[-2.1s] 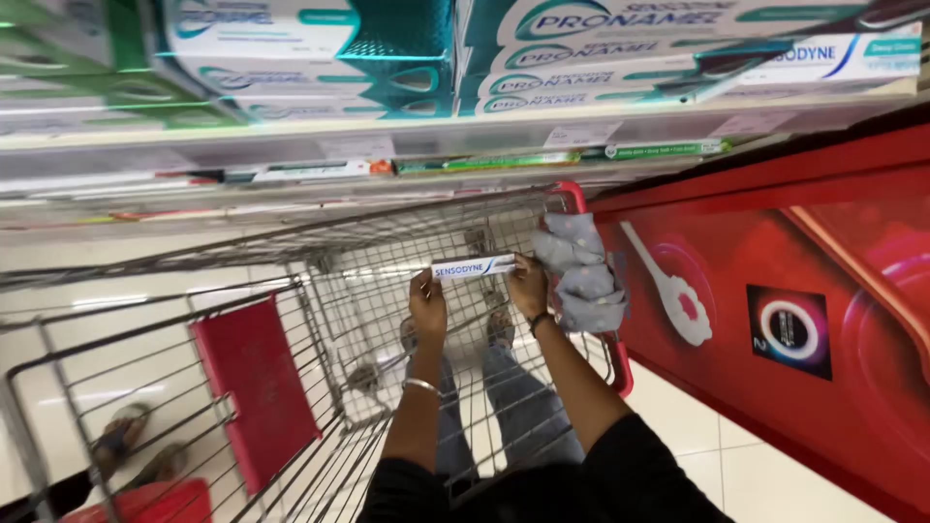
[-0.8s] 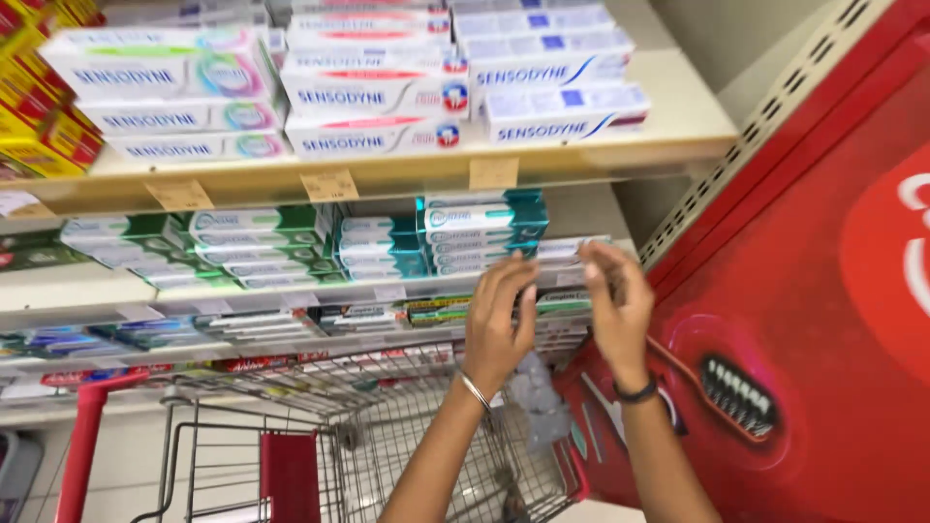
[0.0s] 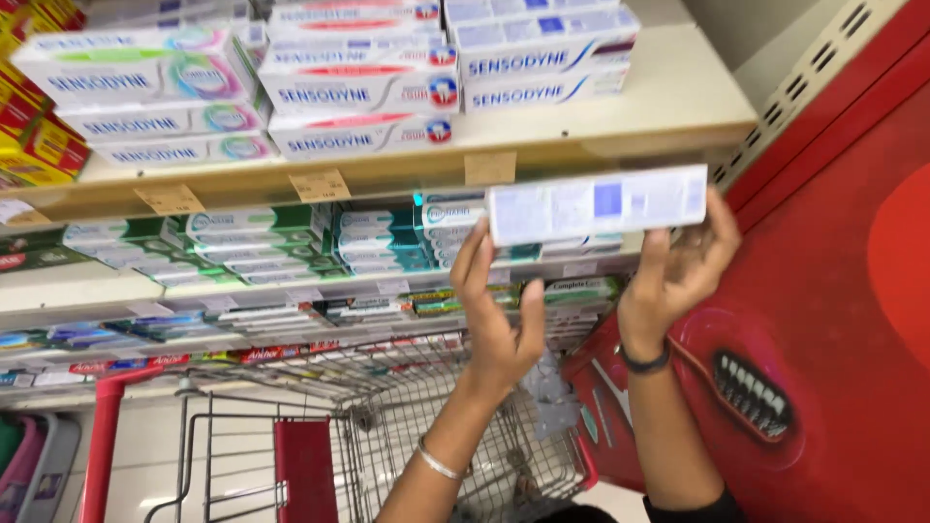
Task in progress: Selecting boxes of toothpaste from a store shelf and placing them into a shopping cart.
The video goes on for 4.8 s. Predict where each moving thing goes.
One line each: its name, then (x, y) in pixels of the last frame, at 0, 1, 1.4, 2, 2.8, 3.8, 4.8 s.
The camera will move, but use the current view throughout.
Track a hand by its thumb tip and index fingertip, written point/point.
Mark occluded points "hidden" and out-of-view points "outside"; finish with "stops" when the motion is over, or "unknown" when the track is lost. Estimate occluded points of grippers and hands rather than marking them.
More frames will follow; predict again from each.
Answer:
white and blue Sensodyne box: (597, 205) (465, 384) (466, 383) (477, 371) stops
pair of white and blue Sensodyne boxes: (546, 70) (546, 70) (546, 70) (546, 70) (546, 51) (597, 124) (475, 440)
left hand: (533, 282)/(487, 238) (446, 410)/(439, 391) (455, 403)/(449, 387) (503, 334)/(503, 312) (547, 127)/(479, 81) (510, 175)/(479, 135) (450, 453)/(448, 450)
right hand: (652, 227)/(702, 201) (494, 393)/(492, 368) (486, 394)/(485, 374) (539, 311)/(538, 286) (582, 62)/(647, 8) (647, 138)/(701, 90) (494, 432)/(498, 426)

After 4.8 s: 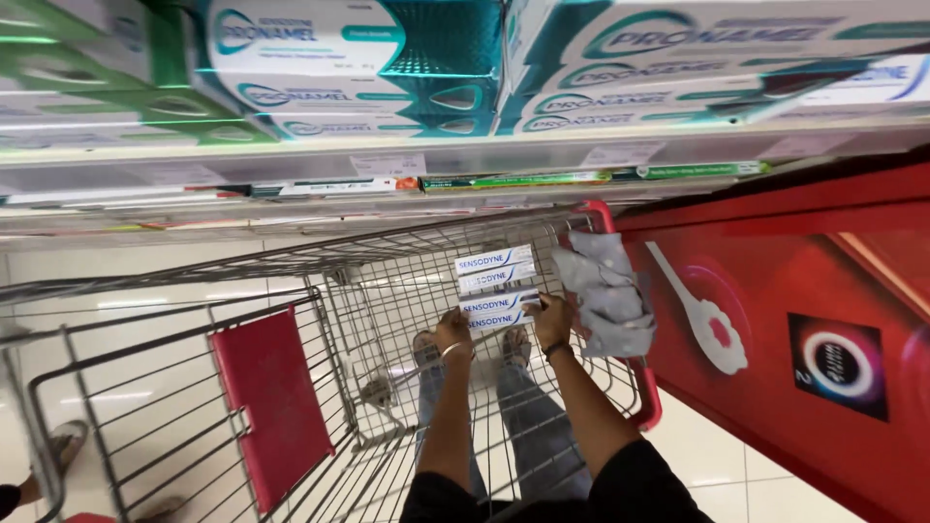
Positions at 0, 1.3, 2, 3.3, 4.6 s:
pair of white and blue Sensodyne boxes: (498, 309) (531, 288) stops

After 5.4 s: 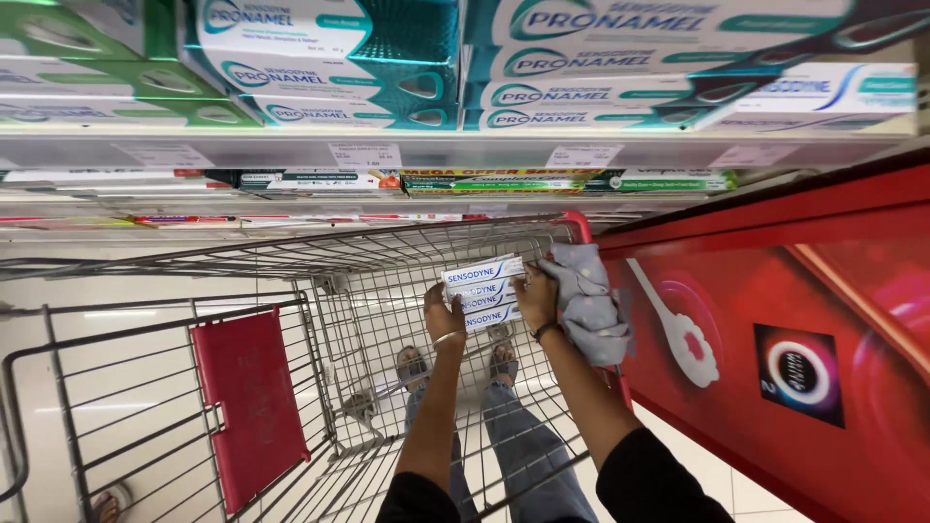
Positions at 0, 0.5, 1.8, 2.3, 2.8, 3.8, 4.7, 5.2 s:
pair of white and blue Sensodyne boxes: (484, 280) outside stops
pair of white and blue Sensodyne boxes: hidden hidden hidden hidden (900, 444) (486, 327) (590, 427) (590, 427)
left hand: (454, 299)/(442, 285) (668, 335)/(680, 299) unknown
right hand: (512, 277)/(516, 266) (702, 275)/(699, 244) unknown

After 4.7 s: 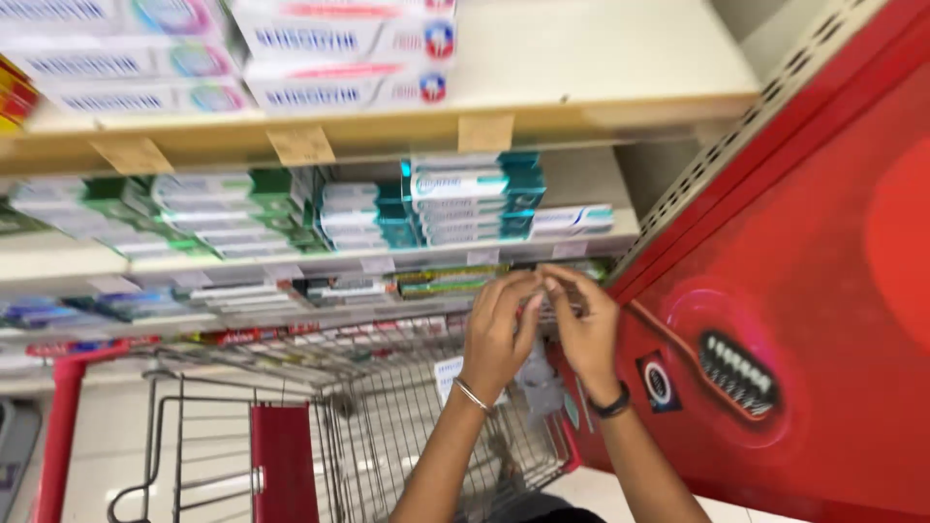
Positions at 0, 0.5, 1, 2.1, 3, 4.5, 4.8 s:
white and blue Sensodyne box: outside outside outside outside outside (455, 374) (453, 371)
white and blue Sensodyne box: outside outside outside outside (618, 31) hidden hidden
left hand: (538, 298)/(534, 280) outside outside outside (536, 58)/outside (431, 399)/(419, 382) (438, 402)/(423, 380)
right hand: (550, 286)/(544, 270) outside outside outside outside (495, 380)/(490, 361) (492, 384)/(490, 358)

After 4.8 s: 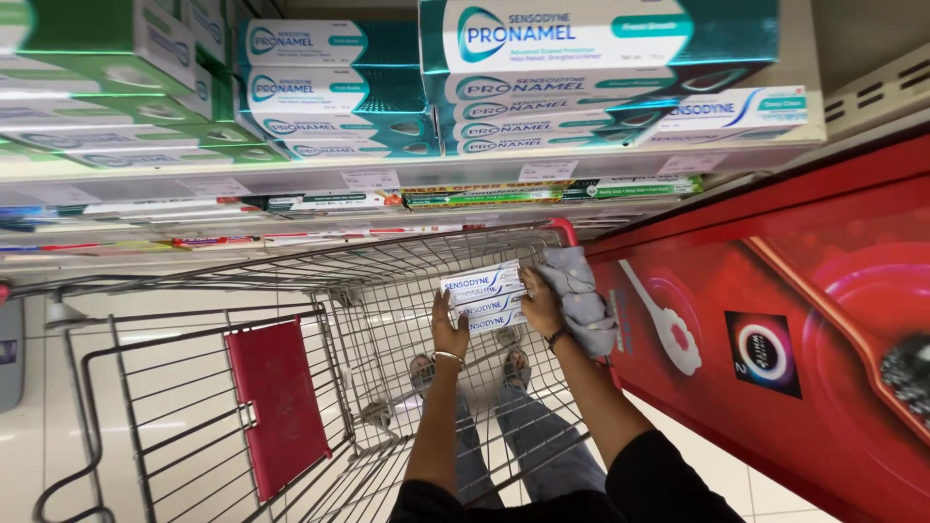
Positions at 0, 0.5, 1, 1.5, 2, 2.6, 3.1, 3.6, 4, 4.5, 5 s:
white and blue Sensodyne box: hidden outside outside (601, 283) (499, 296) (496, 283) (499, 290) stops
left hand: (462, 313)/(446, 288) (542, 297)/(552, 280) unknown
right hand: (524, 295)/(525, 266) (691, 273)/(701, 219) unknown

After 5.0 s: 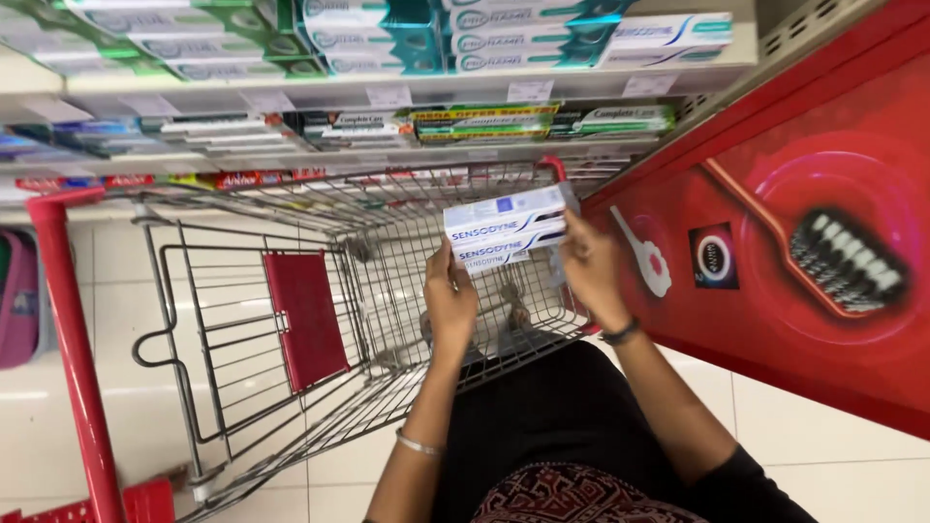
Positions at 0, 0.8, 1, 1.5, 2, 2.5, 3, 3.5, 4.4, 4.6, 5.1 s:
pair of white and blue Sensodyne boxes: (506, 230) (486, 247) (486, 247) (500, 235) stops
stack of white and red Sensodyne boxes: outside outside outside outside outside outside outside hidden (405, 270) (415, 258) (422, 238)
left hand: (459, 264)/(448, 235) (454, 265)/(456, 256) (459, 266)/(454, 255) (458, 209)/(462, 192) outside outside outside outside (367, 281)/(365, 279) (386, 269)/(385, 267) (397, 255)/(394, 250)
right hand: (567, 247)/(564, 206) (516, 241)/(509, 236) (517, 243)/(508, 232) (519, 207)/(521, 179) outside outside outside outside (444, 276)/(453, 259) (445, 259)/(450, 244) (451, 244)/(453, 223)

